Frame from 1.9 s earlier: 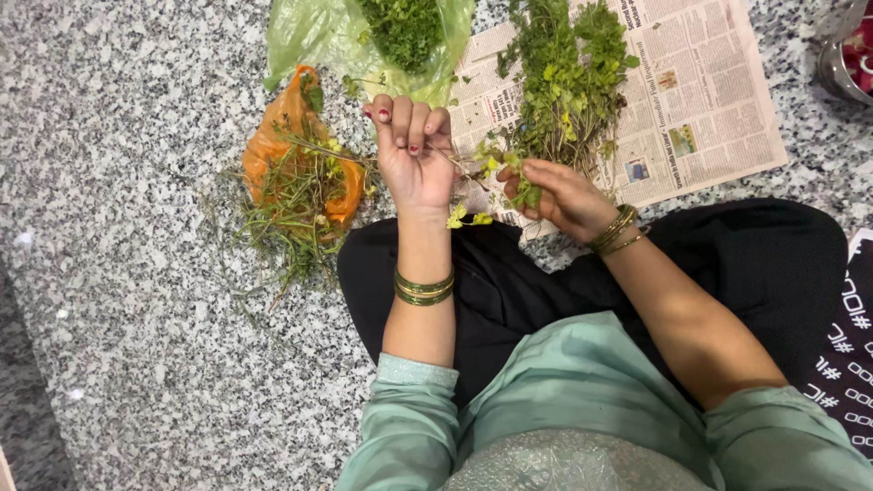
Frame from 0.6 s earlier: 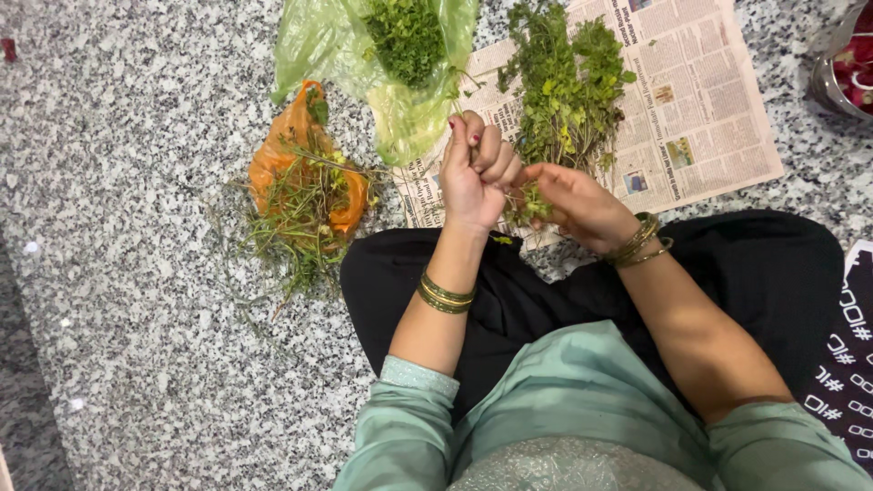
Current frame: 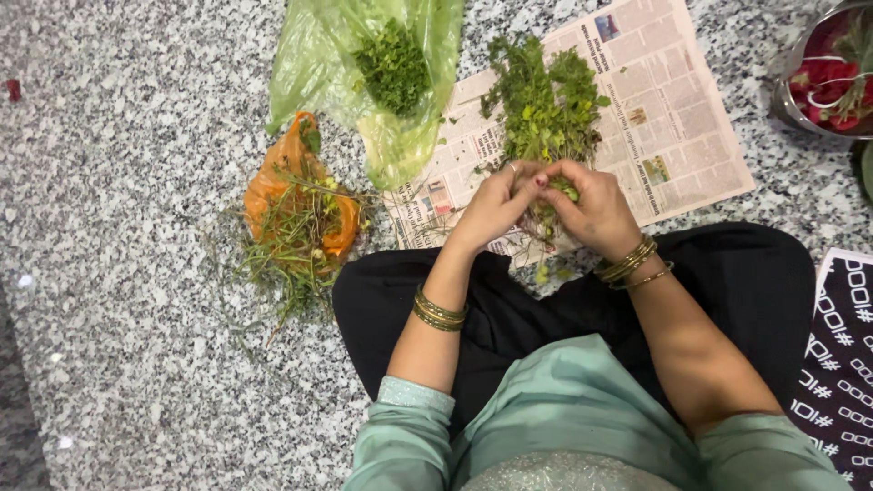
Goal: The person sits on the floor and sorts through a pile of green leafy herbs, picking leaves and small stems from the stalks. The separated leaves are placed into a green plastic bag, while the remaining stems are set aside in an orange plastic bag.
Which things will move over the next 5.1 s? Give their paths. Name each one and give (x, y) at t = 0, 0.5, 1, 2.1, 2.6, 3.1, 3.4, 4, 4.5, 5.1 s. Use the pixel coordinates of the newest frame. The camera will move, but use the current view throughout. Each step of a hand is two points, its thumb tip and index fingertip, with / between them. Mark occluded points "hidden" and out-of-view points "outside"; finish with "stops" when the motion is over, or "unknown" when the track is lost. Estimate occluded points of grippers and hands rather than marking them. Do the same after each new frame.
herb sprig with yellowed leaves: (535, 194) (541, 194) (391, 159) hidden hidden hidden hidden hidden hidden hidden
leafy herb sprig: hidden hidden hidden (576, 110) (565, 121) (534, 145) (521, 142) (519, 166) (540, 157) (548, 160)
handful of plucked herb leaves: (562, 192) (564, 182) (628, 156) (592, 156) (599, 152) (583, 169) (584, 165) (564, 178) (577, 169) (612, 153)
left hand: (543, 182)/(542, 171) (539, 201)/(541, 199) (364, 137)/(385, 138) (274, 199)/(269, 217) (525, 149)/(528, 128) (519, 142)/(527, 132) (494, 135)/(505, 130) (497, 133)/(511, 140) (531, 147)/(540, 164) (531, 156)/(538, 180)
right hand: (547, 191)/(544, 179) (553, 183)/(553, 184) (638, 122)/(624, 124) (568, 152)/(576, 151) (568, 150)/(579, 146) (553, 165)/(561, 165) (560, 158)/(563, 160) (535, 175)/(546, 172) (551, 165)/(556, 164) (610, 128)/(600, 131)

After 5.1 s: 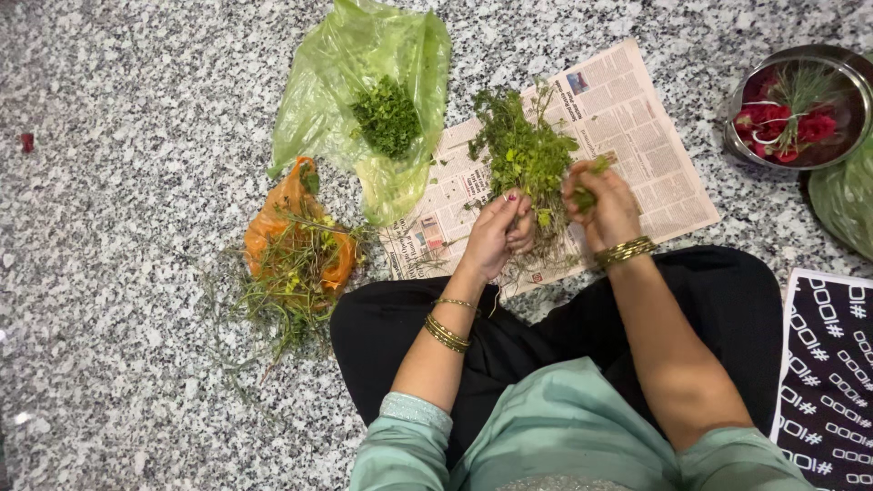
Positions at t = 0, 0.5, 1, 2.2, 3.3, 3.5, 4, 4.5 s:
leafy herb sprig: (528, 198) (536, 199) (538, 201) (539, 204) (536, 209) (478, 217) (417, 210) (391, 219)
handful of plucked herb leaves: (585, 192) (566, 176) (558, 183) (563, 184) (570, 192) (610, 177) (561, 213) (555, 211)
left hand: (513, 195)/(520, 215) (521, 202)/(521, 229) (532, 204)/(534, 230) (533, 209)/(535, 229) (524, 205)/(531, 223) (461, 176)/(475, 190) (341, 178)/(362, 183) (315, 186)/(334, 186)
right hand: (582, 171)/(573, 173) (547, 191)/(540, 163) (546, 195)/(538, 201) (545, 191)/(538, 198) (555, 183)/(551, 202) (610, 152)/(601, 165) (554, 190)/(553, 205) (520, 221)/(518, 225)

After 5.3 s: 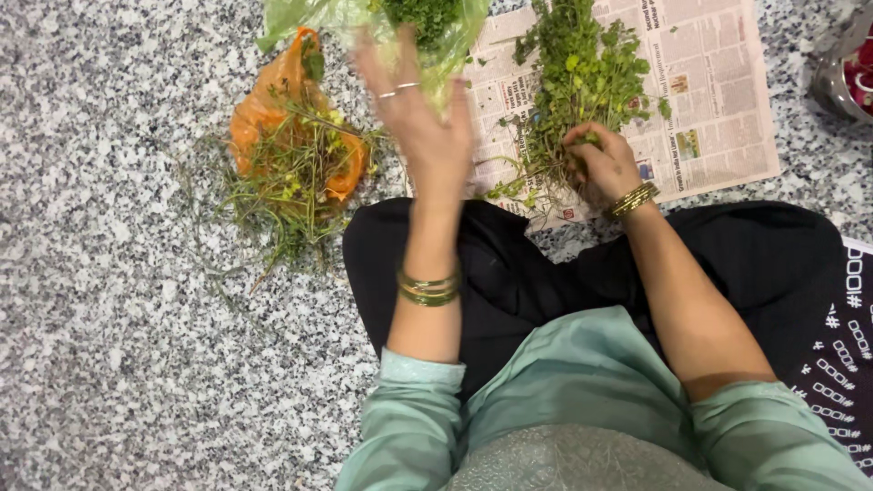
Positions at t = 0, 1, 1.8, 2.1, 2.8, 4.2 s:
leafy herb sprig: (570, 136) (657, 88) (625, 107) (604, 121) (620, 128) (610, 120)
handful of plucked herb leaves: (588, 142) (682, 118) (665, 130) (641, 134) (655, 121) (640, 132)
left hand: (462, 74)/(402, 28) (540, 96)/(539, 67) (607, 131)/(605, 130) (589, 118)/(585, 128) (604, 133)/(602, 162) (600, 127)/(603, 155)
right hand: (574, 145)/(566, 142) (648, 102)/(650, 99) (634, 114)/(624, 109) (670, 91)/(619, 108) (655, 93)/(638, 98) (642, 103)/(635, 109)

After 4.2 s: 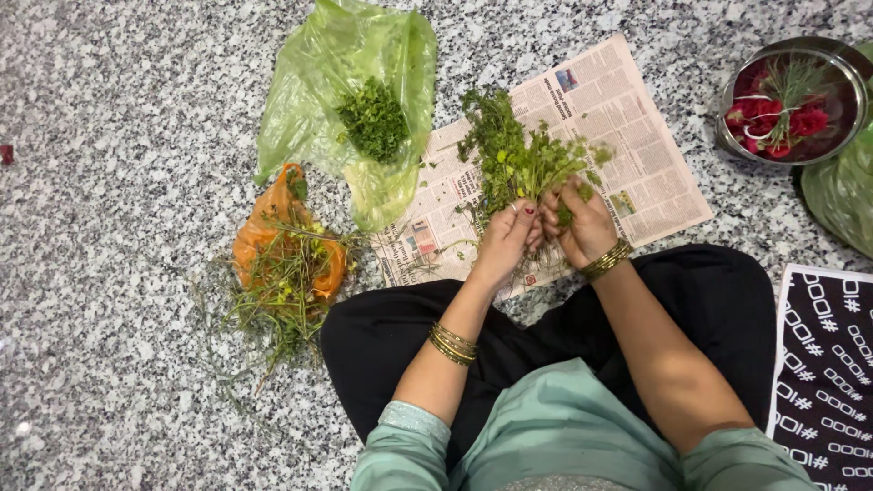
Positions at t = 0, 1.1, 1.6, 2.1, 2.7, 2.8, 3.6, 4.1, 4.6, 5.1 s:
leafy herb sprig: (542, 199) (533, 202) (541, 206) (536, 203) (538, 210) (538, 212) (534, 211) (481, 208) (485, 205) hidden
herb sprig with long root: hidden hidden hidden hidden hidden hidden hidden hidden (505, 225) (515, 207)
handful of plucked herb leaves: (570, 205) (557, 206) (571, 193) (562, 202) (568, 199) (570, 200) (568, 198) (594, 203) (532, 223) (542, 218)
left hand: (532, 206)/(541, 228) (523, 202)/(524, 226) (532, 209)/(540, 219) (544, 212)/(534, 208) (530, 210)/(534, 227) (531, 211)/(535, 228) (530, 213)/(530, 230) (476, 191)/(482, 205) (480, 192)/(487, 202) (502, 202)/(499, 202)
right hand: (566, 182)/(562, 187) (544, 196)/(540, 205) (568, 189)/(557, 180) (545, 201)/(552, 201) (551, 196)/(549, 207) (553, 193)/(550, 207) (557, 187)/(551, 208) (591, 182)/(579, 165) (508, 225)/(511, 229) (526, 219)/(523, 208)

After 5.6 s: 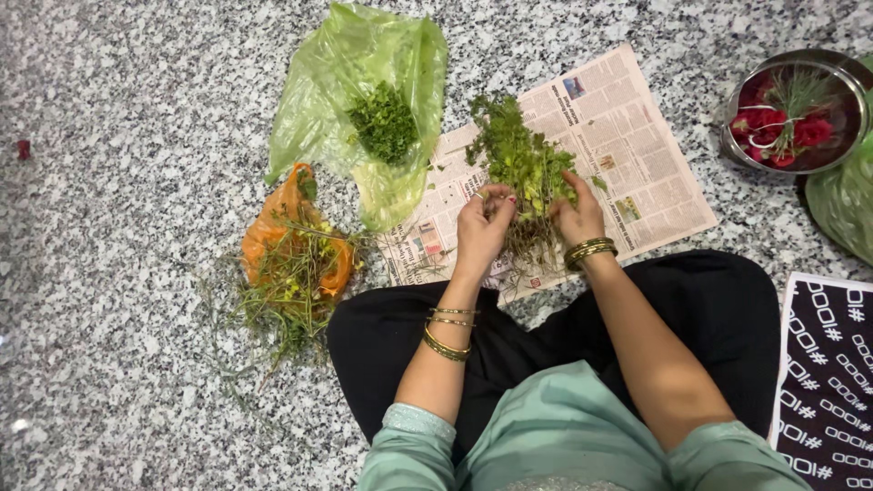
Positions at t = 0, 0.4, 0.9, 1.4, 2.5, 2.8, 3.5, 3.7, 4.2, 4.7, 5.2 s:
herb sprig with long root: (525, 202) (541, 213) (548, 242) (536, 223) (550, 229) (544, 226) (395, 175) (303, 198) hidden hidden hidden
handful of plucked herb leaves: (565, 206) (583, 191) (566, 218) (564, 205) (593, 195) (634, 187) (611, 205) (609, 209) (538, 199) (382, 118) (382, 118)
left hand: (511, 199)/(513, 192) (526, 218)/(534, 221) (545, 247)/(543, 258) (530, 211)/(541, 227) (550, 225)/(549, 249) (545, 222)/(545, 247) (386, 171)/(404, 159) (308, 199)/(300, 178) (267, 229)/(218, 238) (247, 239)/(200, 242) (336, 194)/(291, 178)
right hand: (560, 201)/(564, 174) (555, 183)/(546, 178) (556, 197)/(544, 199) (545, 202)/(540, 207) (582, 178)/(577, 183) (638, 152)/(633, 162) (607, 177)/(601, 182) (604, 183)/(595, 184) (525, 165)/(519, 172) (380, 58)/(405, 38) (546, 172)/(545, 174)

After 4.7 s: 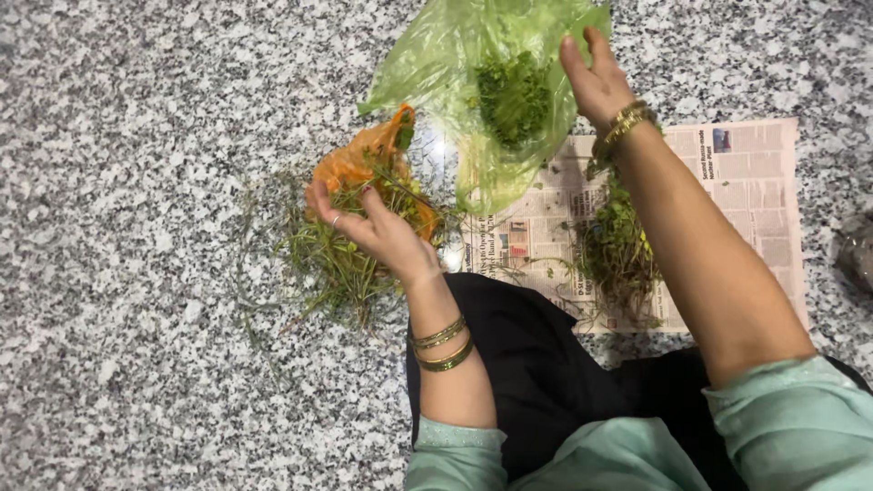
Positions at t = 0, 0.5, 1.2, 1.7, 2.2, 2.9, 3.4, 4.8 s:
pile of leafy herb stalks: (621, 245) (621, 245) (665, 203) (660, 201) (671, 207) (679, 206) (696, 211) (696, 211)
long dark-stemmed herb sprig: hidden hidden hidden hidden hidden hidden (689, 194) (648, 168)
left hand: (367, 189)/(314, 176) (494, 175)/(455, 141) (621, 244)/(621, 221) (594, 261)/(595, 237) (613, 271)/(610, 235) (607, 279)/(587, 267) (609, 281)/(587, 269) (626, 201)/(636, 217)
right hand: (565, 42)/(587, 30) (676, 218)/(658, 217) (650, 254)/(654, 232) (632, 276)/(635, 239) (633, 263)/(635, 238) (629, 260)/(627, 232) (679, 234)/(681, 226) (594, 301)/(605, 249)

